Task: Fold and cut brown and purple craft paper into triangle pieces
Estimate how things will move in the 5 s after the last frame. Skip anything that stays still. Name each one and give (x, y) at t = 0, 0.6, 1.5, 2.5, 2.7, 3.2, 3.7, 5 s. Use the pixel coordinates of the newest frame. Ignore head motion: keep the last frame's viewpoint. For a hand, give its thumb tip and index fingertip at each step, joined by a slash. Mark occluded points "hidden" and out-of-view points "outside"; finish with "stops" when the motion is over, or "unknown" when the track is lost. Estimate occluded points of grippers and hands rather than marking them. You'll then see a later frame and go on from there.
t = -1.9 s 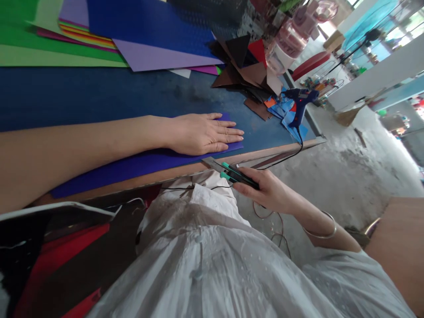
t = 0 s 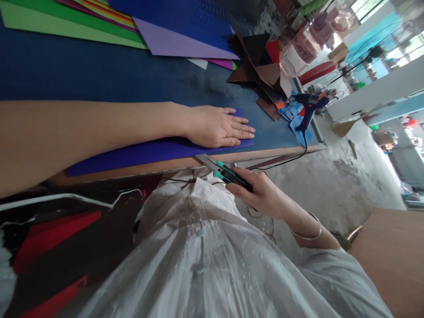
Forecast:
green and black utility knife: (227, 172) (221, 175) (215, 176) (206, 179) (203, 177) (203, 178) (202, 178) (235, 169)
purple paper sheet: (168, 148) (168, 148) (168, 148) (168, 148) (168, 148) (166, 147) (167, 137) (207, 136)
left hand: (239, 146)/(254, 142) (239, 146)/(253, 141) (239, 146)/(253, 142) (239, 146)/(255, 146) (238, 146)/(255, 145) (242, 143)/(251, 114) (230, 129)/(224, 105) (226, 138)/(240, 136)
right hand: (226, 189)/(236, 192) (220, 191)/(231, 194) (214, 193)/(226, 196) (205, 196)/(218, 198) (203, 196)/(216, 197) (203, 197)/(214, 197) (203, 197)/(214, 198) (234, 180)/(242, 189)

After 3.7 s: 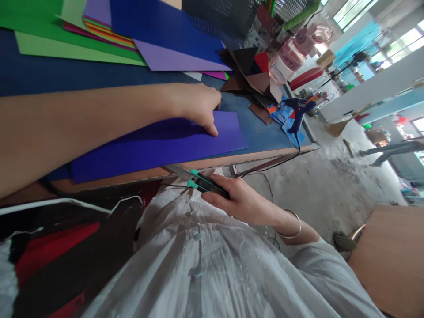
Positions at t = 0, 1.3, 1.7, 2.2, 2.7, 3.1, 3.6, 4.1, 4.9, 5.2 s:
green and black utility knife: (200, 180) (231, 170) (229, 171) (224, 171) (220, 175) (217, 175) (214, 178) (210, 179) (206, 179) (205, 180)
purple paper sheet: (166, 143) (203, 140) stops
left hand: (225, 133)/(218, 111) (222, 141)/(236, 140) (223, 143)/(236, 139) (224, 143)/(237, 139) (224, 143)/(238, 140) (223, 150)/(238, 139) (224, 151)/(239, 140) (223, 151)/(239, 140) (217, 146)/(231, 138) (217, 147)/(232, 137)
right hand: (201, 198)/(212, 199) (230, 181)/(239, 189) (227, 182)/(237, 189) (223, 185)/(237, 193) (218, 187)/(232, 195) (215, 189)/(229, 196) (212, 192)/(225, 199) (207, 194)/(219, 200) (205, 193)/(218, 200) (203, 196)/(215, 203)

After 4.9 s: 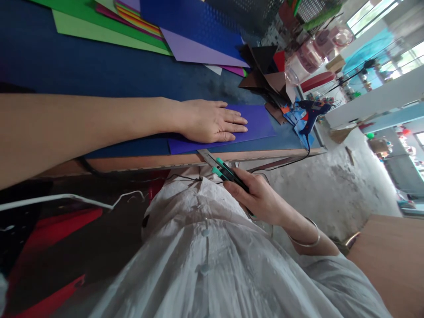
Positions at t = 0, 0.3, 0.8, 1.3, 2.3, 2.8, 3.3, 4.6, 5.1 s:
green and black utility knife: (224, 170) (222, 172) (219, 174) (215, 176) (208, 175) (206, 176) (206, 187) (310, 97) (364, 91)
purple paper sheet: (221, 133) (221, 133) (221, 133) (221, 133) (221, 133) (221, 133) (221, 133) (217, 128) (220, 82)
left hand: (233, 140)/(245, 134) (233, 141)/(246, 133) (233, 141)/(247, 134) (232, 141)/(246, 133) (233, 141)/(248, 134) (233, 141)/(247, 133) (233, 142)/(247, 134) (217, 139)/(216, 99) (206, 98)/(226, 69)
right hand: (223, 183)/(234, 192) (221, 186)/(230, 194) (218, 187)/(229, 194) (214, 188)/(227, 196) (210, 191)/(223, 195) (208, 191)/(224, 196) (209, 204)/(223, 207) (284, 111)/(289, 103) (243, 104)/(241, 90)

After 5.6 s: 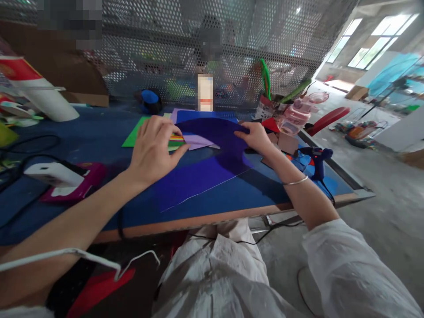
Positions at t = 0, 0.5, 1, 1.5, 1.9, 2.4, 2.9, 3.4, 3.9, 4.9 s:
purple paper sheet: (211, 132) (223, 113) (219, 114) (206, 114) (199, 124) (198, 136) (199, 139) (192, 137) (199, 133) (201, 159)
purple paper sheet: (199, 179) (207, 175) (198, 166) (191, 152) (185, 159) (185, 159) (185, 159) (185, 159) (185, 159) hidden
left hand: (189, 142)/(180, 133) (195, 187)/(191, 160) (185, 162)/(188, 149) (179, 143)/(181, 136) (190, 144)/(189, 138) (185, 134)/(177, 143) (185, 135)/(177, 143) (183, 129)/(178, 139) (166, 119)/(156, 117) (180, 137)/(179, 146)
right hand: (234, 133)/(235, 135) (244, 128)/(247, 130) (242, 131)/(245, 133) (236, 133)/(238, 135) (232, 140)/(235, 141) (229, 145)/(229, 140) (227, 146)/(227, 143) (222, 154)/(214, 145) (235, 139)/(226, 137) (230, 149)/(223, 144)

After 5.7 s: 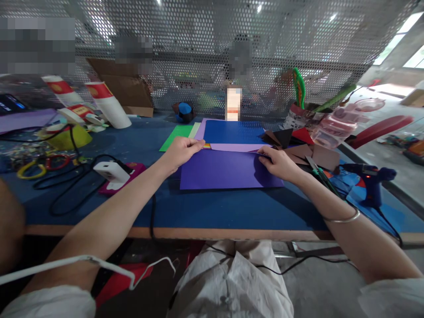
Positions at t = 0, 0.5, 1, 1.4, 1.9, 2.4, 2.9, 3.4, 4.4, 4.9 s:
purple paper sheet: (231, 169) (242, 146) (244, 145) (242, 142) (242, 142) (241, 142) (236, 140) (229, 148) (219, 143) (216, 140)
left hand: (211, 141)/(205, 151) (208, 142)/(201, 151) (201, 169)/(196, 157) (201, 149)/(204, 146) (202, 148)/(206, 145) (204, 149)/(206, 146) (206, 148)/(205, 145) (211, 141)/(206, 146) (200, 139)/(193, 143) (194, 137)/(191, 137)
right hand: (260, 159)/(255, 158) (273, 148)/(270, 145) (274, 147)/(271, 144) (275, 146)/(271, 144) (274, 146)/(270, 143) (273, 146)/(270, 143) (271, 146)/(266, 144) (259, 154)/(256, 152) (257, 150)/(261, 157) (257, 145)/(262, 152)

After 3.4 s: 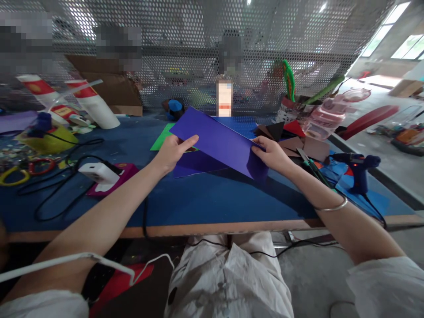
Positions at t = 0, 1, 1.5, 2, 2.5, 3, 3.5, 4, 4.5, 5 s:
purple paper sheet: (221, 144) (209, 139) (207, 137) (210, 138) (209, 138) (207, 138) (203, 136) (207, 136) (217, 149) (216, 153)
left hand: (201, 138)/(197, 142) (190, 136)/(183, 140) (184, 134)/(180, 134) (180, 131)/(183, 135) (191, 135)/(192, 138) (203, 146)/(198, 148) (203, 147)/(198, 149) (201, 142)/(197, 147) (207, 150)/(208, 152) (213, 154)/(212, 153)
right hand: (251, 148)/(248, 146) (248, 145)/(253, 151) (248, 139)/(253, 146) (246, 147)/(253, 153) (242, 152)/(249, 155) (239, 154)/(247, 156) (242, 152)/(248, 152) (242, 157)/(246, 160) (238, 157)/(243, 162) (239, 163)/(241, 165)

